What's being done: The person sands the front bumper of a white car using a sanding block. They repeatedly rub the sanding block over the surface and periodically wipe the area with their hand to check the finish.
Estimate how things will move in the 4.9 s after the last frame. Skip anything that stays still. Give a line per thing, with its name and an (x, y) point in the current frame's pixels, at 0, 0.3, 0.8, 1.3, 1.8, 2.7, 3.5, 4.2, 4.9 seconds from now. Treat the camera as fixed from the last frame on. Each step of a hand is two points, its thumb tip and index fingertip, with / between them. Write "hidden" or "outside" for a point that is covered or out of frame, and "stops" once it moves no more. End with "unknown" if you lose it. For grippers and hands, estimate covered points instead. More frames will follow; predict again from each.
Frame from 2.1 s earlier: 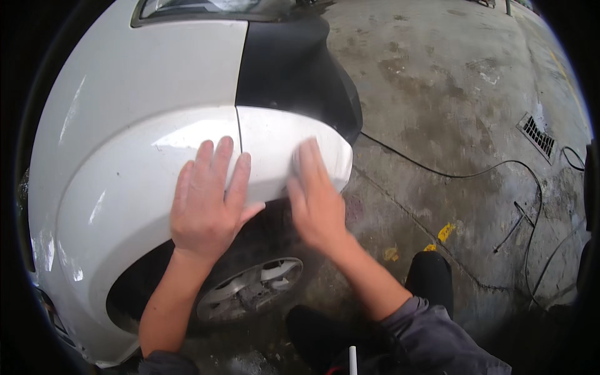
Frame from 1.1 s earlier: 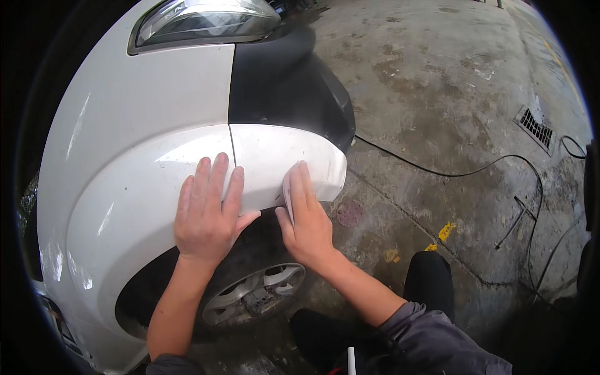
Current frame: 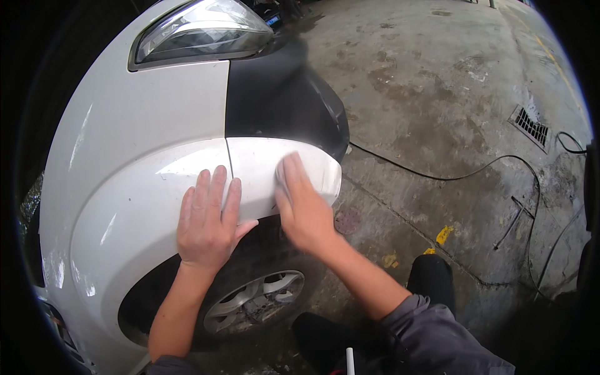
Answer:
folded purple-grey sandpaper: (283, 174) (284, 161) (286, 165) (291, 168) (298, 166) (290, 183) (275, 183) (293, 163) (327, 172)
right hand: (278, 197)/(291, 160) (279, 179)/(291, 146) (281, 183)/(294, 150) (285, 185)/(300, 155) (292, 181)/(305, 153) (286, 198)/(300, 162) (275, 202)/(281, 166) (288, 185)/(298, 153) (323, 179)/(329, 161)

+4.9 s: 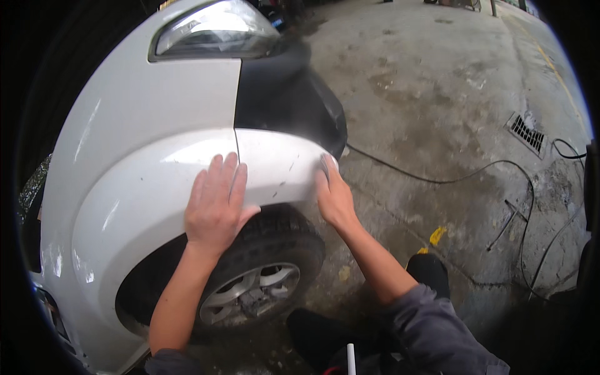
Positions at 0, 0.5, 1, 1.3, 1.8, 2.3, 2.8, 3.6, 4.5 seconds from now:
folded purple-grey sandpaper: (324, 168) (395, 229) (365, 232) (333, 227) (312, 182) (307, 180) (300, 174) (301, 170) (300, 168)
left hand: (255, 209)/(241, 168) (333, 186)/(321, 149) (358, 236)/(367, 234) (330, 228)/(330, 223) (328, 195)/(338, 195) (320, 187)/(328, 182) (318, 183)/(322, 174) (316, 184)/(329, 186) (314, 181)/(330, 184)
right hand: (320, 174)/(326, 158) (389, 235)/(389, 224) (364, 239)/(360, 237) (328, 216)/(325, 211) (300, 186)/(308, 177) (295, 188)/(306, 170) (291, 178)/(301, 163) stops

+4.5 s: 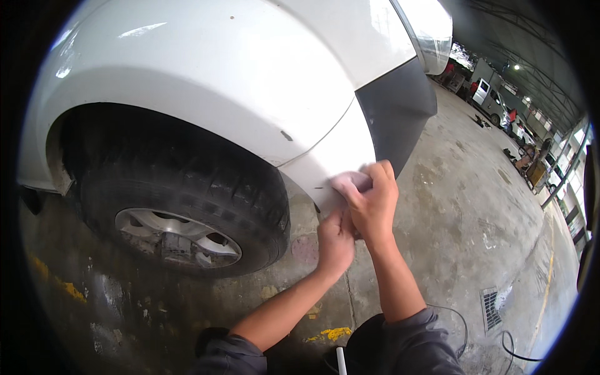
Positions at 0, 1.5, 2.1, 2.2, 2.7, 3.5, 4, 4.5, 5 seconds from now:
folded purple-grey sandpaper: (351, 185) (358, 192) (347, 190) (346, 186) (340, 185) (339, 195) (342, 204) (347, 206) (348, 190)
left hand: (349, 207)/(357, 221) (349, 212)/(349, 225) (342, 215)/(350, 225) (342, 210)/(348, 223) (338, 209)/(347, 218) (337, 215)/(345, 215) (339, 219)/(348, 223) (341, 220)/(348, 229) (342, 215)/(345, 226)
right hand: (335, 183)/(362, 182) (342, 186)/(362, 192) (331, 188)/(354, 188) (331, 184)/(356, 186) (324, 180)/(355, 182) (315, 189)/(355, 190) (321, 200)/(354, 201) (333, 198)/(357, 203) (336, 188)/(358, 191)

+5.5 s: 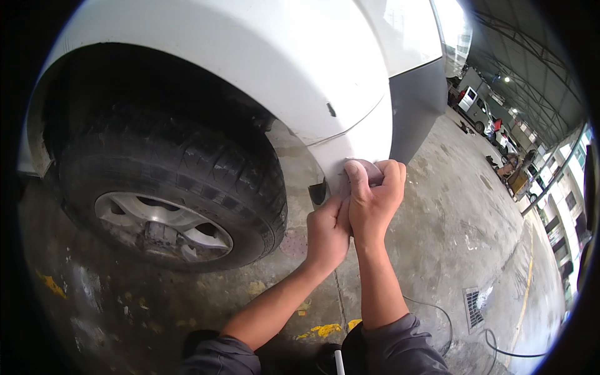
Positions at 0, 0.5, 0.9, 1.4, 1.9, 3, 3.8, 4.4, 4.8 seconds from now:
folded purple-grey sandpaper: (362, 173) (360, 187) (350, 174) (351, 177) (357, 195) (363, 193) (353, 175) (364, 187) (360, 179)
left hand: (349, 202)/(349, 213) (351, 211)/(353, 210) (341, 209)/(346, 214) (347, 207)/(353, 212) (352, 216)/(356, 220) (355, 211)/(357, 218) (348, 209)/(352, 196) (352, 204)/(353, 216) (348, 207)/(354, 205)
right hand: (349, 165)/(370, 174) (350, 177)/(371, 182) (334, 169)/(369, 173) (333, 171)/(369, 176) (343, 186)/(370, 192) (357, 186)/(373, 195) (332, 171)/(370, 176) (348, 174)/(373, 181) (346, 172)/(370, 177)

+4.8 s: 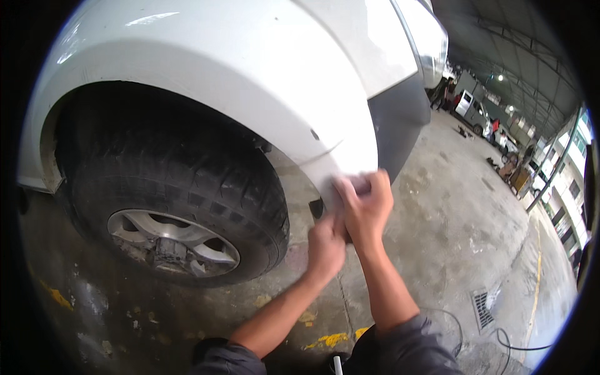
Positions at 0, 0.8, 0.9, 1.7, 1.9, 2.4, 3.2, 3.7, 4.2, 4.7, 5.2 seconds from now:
folded purple-grey sandpaper: (351, 187) (312, 324) (315, 325) (319, 314) (313, 306) (301, 294) (279, 244) (304, 219) (288, 163) (258, 172) (257, 172)
left hand: (342, 214)/(348, 212) (336, 187)/(357, 142) (347, 202)/(364, 161) (285, 278)/(296, 267) (262, 183)/(280, 150) (317, 185)/(353, 157) (205, 145)/(241, 97) (254, 162)/(307, 134) (281, 154)/(284, 146) (276, 149)/(273, 145) (271, 150)/(266, 144)
right hand: (337, 182)/(359, 185) (307, 319)/(305, 311) (311, 322)/(307, 313) (311, 310)/(306, 304) (298, 297)/(298, 294) (292, 276)/(292, 276) (296, 217)/(300, 216) (304, 218)/(313, 215) (266, 165)/(310, 148) (237, 187)/(288, 145) (248, 181)/(293, 142)

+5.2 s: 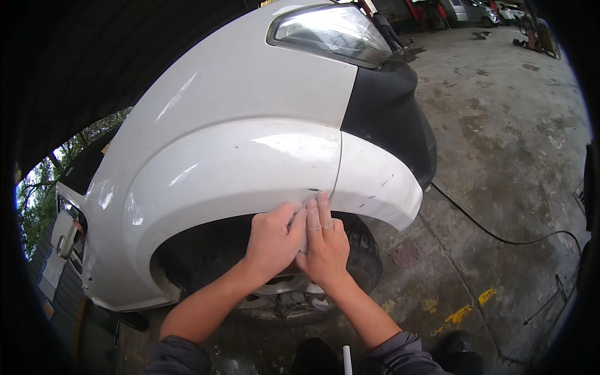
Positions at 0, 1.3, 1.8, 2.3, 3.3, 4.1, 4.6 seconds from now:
folded purple-grey sandpaper: (302, 230) (293, 231) (285, 223) (290, 230) hidden (309, 225) (307, 228)
left hand: (301, 213)/(298, 209) (287, 212)/(287, 206) (284, 215)/(284, 211) (283, 216)/(283, 212) (286, 209)/(286, 202) (304, 210)/(303, 201) (302, 211)/(301, 217)
right hand: (303, 235)/(311, 199) (299, 237)/(297, 199) (291, 238)/(292, 201) (288, 238)/(289, 203) (293, 229)/(296, 192) (307, 229)/(316, 191) (306, 239)/(309, 196)

